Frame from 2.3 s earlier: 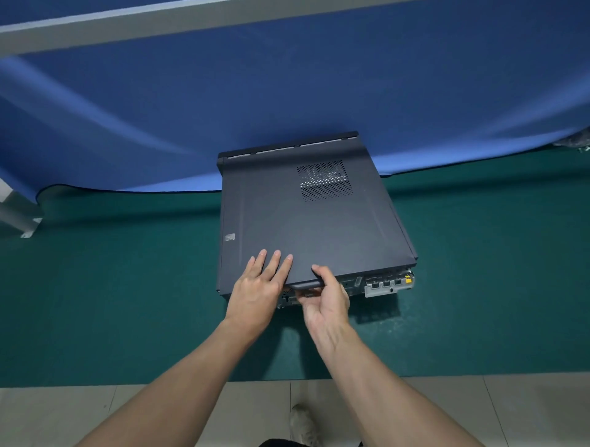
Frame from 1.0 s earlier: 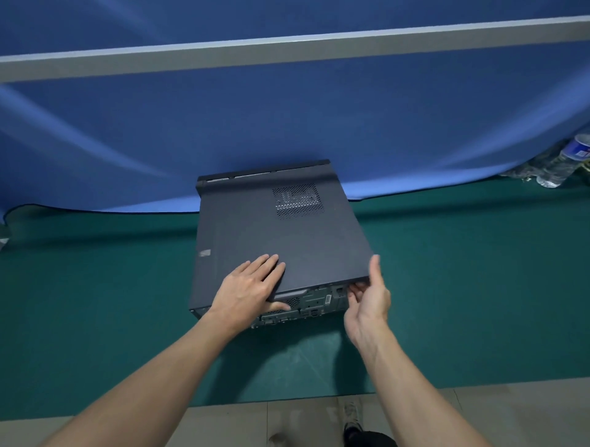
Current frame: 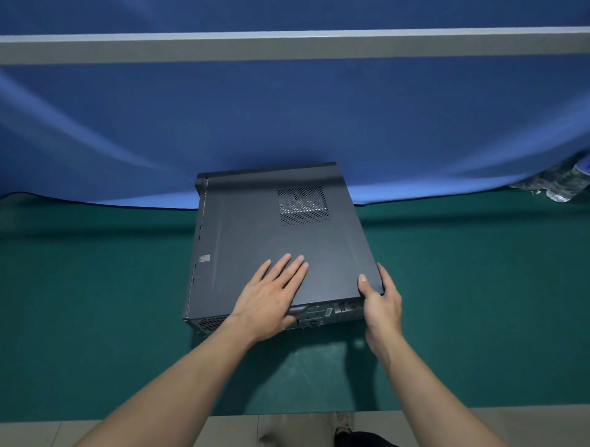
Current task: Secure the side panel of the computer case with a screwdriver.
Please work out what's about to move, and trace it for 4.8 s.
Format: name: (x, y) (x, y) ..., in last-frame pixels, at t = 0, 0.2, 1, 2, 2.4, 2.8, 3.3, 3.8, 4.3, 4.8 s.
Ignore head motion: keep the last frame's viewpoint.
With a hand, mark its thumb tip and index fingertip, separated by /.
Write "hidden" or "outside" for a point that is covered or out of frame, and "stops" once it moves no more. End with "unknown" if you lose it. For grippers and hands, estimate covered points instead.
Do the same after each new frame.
small screw: hidden hidden hidden hidden hidden (366, 240) (359, 245) (371, 239) (380, 290) (370, 299)
left hand: (300, 311)/(303, 257) (290, 311)/(304, 263) (315, 321)/(310, 262) (220, 309)/(198, 298) (218, 303)/(189, 284) (343, 249)/(329, 228) (345, 232)/(329, 210) (341, 238)/(330, 223) (337, 299)/(337, 283) (345, 293)/(342, 300)
right hand: (359, 276)/(374, 262) (363, 278)/(373, 260) (355, 270)/(375, 255) (362, 295)/(380, 266) (370, 296)/(370, 271) (383, 259)/(378, 268) (360, 245)/(361, 247) (372, 241)/(376, 241) (382, 291)/(380, 288) (371, 301)/(370, 299)

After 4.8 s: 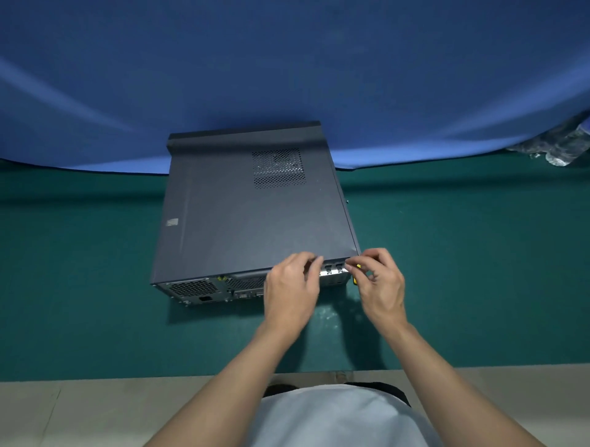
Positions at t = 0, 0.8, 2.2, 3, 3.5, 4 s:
yellow-handled screwdriver: (357, 273) (357, 273) (357, 273) (353, 260) (376, 273) (361, 299)
left hand: (318, 258)/(316, 264) (339, 265)/(347, 265) (346, 256)/(352, 263) (343, 257)/(344, 262) stops
right hand: (347, 266)/(346, 264) (351, 262)/(350, 263) (350, 259)/(351, 262) (353, 270)/(360, 263) (373, 275)/(372, 276) (364, 299)/(355, 293)

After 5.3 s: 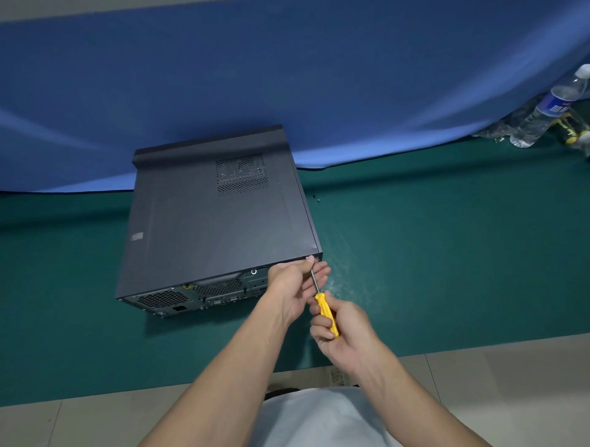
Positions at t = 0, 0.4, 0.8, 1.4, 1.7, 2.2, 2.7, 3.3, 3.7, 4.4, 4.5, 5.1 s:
yellow-handled screwdriver: (321, 300) (319, 294) (322, 297) (325, 298) (318, 300) (319, 298) (318, 298) (316, 298) (316, 299) (349, 239) (346, 227) (325, 193)
left hand: (317, 260)/(319, 264) (319, 261)/(318, 264) (319, 262)/(320, 265) (320, 265)/(317, 266) (319, 268)/(320, 266) (315, 268)/(316, 266) (317, 268)/(319, 266) (318, 266)/(316, 267) (318, 268)/(318, 267) (295, 205)/(282, 200) (292, 200)/(271, 186) (291, 202)/(269, 186)
right hand: (322, 292)/(312, 300) (316, 296)/(312, 311) (316, 296)/(318, 315) (322, 299)/(324, 311) (318, 295)/(309, 303) (321, 291)/(312, 302) (321, 289)/(310, 300) (320, 291)/(312, 311) (319, 292)/(312, 308) (341, 241)/(342, 246) (336, 232)/(339, 235) (318, 198)/(327, 201)

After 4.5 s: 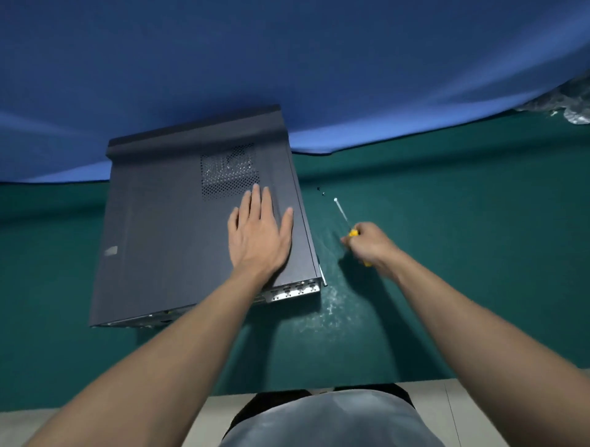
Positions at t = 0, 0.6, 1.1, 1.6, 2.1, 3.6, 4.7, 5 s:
yellow-handled screwdriver: (353, 232) (332, 182) (337, 183) (217, 257) (182, 315) (170, 316) (163, 366) (160, 367)
small screw: (324, 194) (324, 194) (324, 194) (192, 267) (156, 323) (149, 317) (143, 321) (143, 321)
left hand: (287, 208)/(263, 187) (286, 208)/(261, 186) (282, 207)/(260, 186) (156, 304)/(156, 274) (124, 320)/(127, 298) (153, 319)/(160, 320) (157, 314)/(158, 320) (157, 314)/(162, 319)
right hand: (341, 238)/(345, 243) (323, 189)/(334, 192) (327, 190)/(328, 194) (201, 261)/(198, 265) (168, 316)/(162, 321) (162, 316)/(163, 316) (159, 360)/(154, 386) (156, 360)/(151, 382)

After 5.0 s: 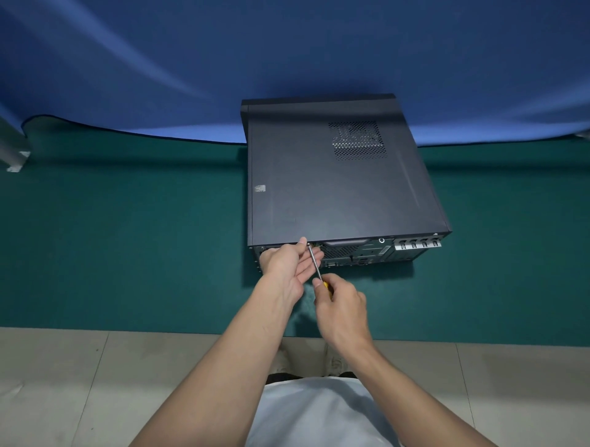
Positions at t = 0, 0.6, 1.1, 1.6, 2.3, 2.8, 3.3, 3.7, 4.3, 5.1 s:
yellow-handled screwdriver: (324, 283) (317, 292) (317, 287) (317, 285) (315, 285) (313, 286) (317, 283) (316, 285) (448, 248) (419, 168)
left hand: (309, 243)/(311, 249) (316, 251)/(316, 251) (316, 248)/(315, 250) (320, 253)/(314, 251) (316, 250)/(318, 252) (317, 253)/(315, 252) (316, 251)/(315, 251) (315, 253)/(315, 251) (380, 216)/(373, 225) (406, 167)/(390, 151)
right hand: (319, 277)/(316, 295) (311, 277)/(303, 284) (314, 272)/(311, 290) (310, 280)/(309, 297) (312, 279)/(303, 289) (314, 277)/(305, 288) (315, 275)/(309, 296) (316, 274)/(313, 295) (449, 234)/(431, 240) (409, 168)/(413, 175)

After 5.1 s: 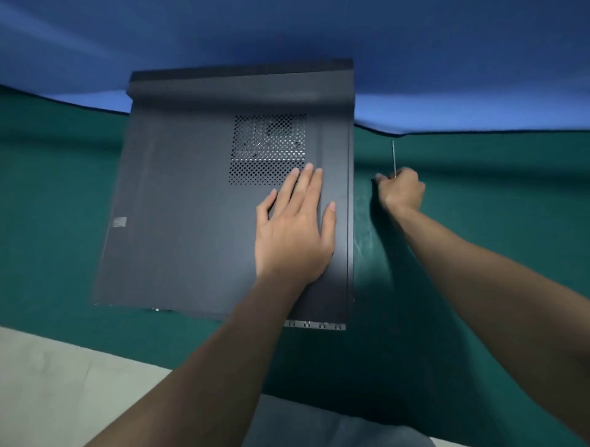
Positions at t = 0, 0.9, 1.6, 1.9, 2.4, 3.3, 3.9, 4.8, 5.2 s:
yellow-handled screwdriver: (395, 173) (416, 218) (358, 349) (343, 346) (337, 341) (336, 337) (345, 348) stops
small dark screw: (375, 179) (381, 219) (324, 331) (313, 328) stops
left hand: (325, 205)/(312, 172) (330, 204)/(316, 169) (290, 319)/(288, 292) (278, 331)/(276, 330) (307, 329)/(318, 324) (309, 333)/(319, 330) stops
right hand: (378, 173)/(387, 180) (379, 219)/(384, 219) (331, 335)/(326, 335) (318, 331)/(316, 325) (317, 324)/(317, 323) (320, 322)/(318, 320) (316, 322)/(316, 332) (315, 323)/(312, 337) (314, 320)/(312, 332)

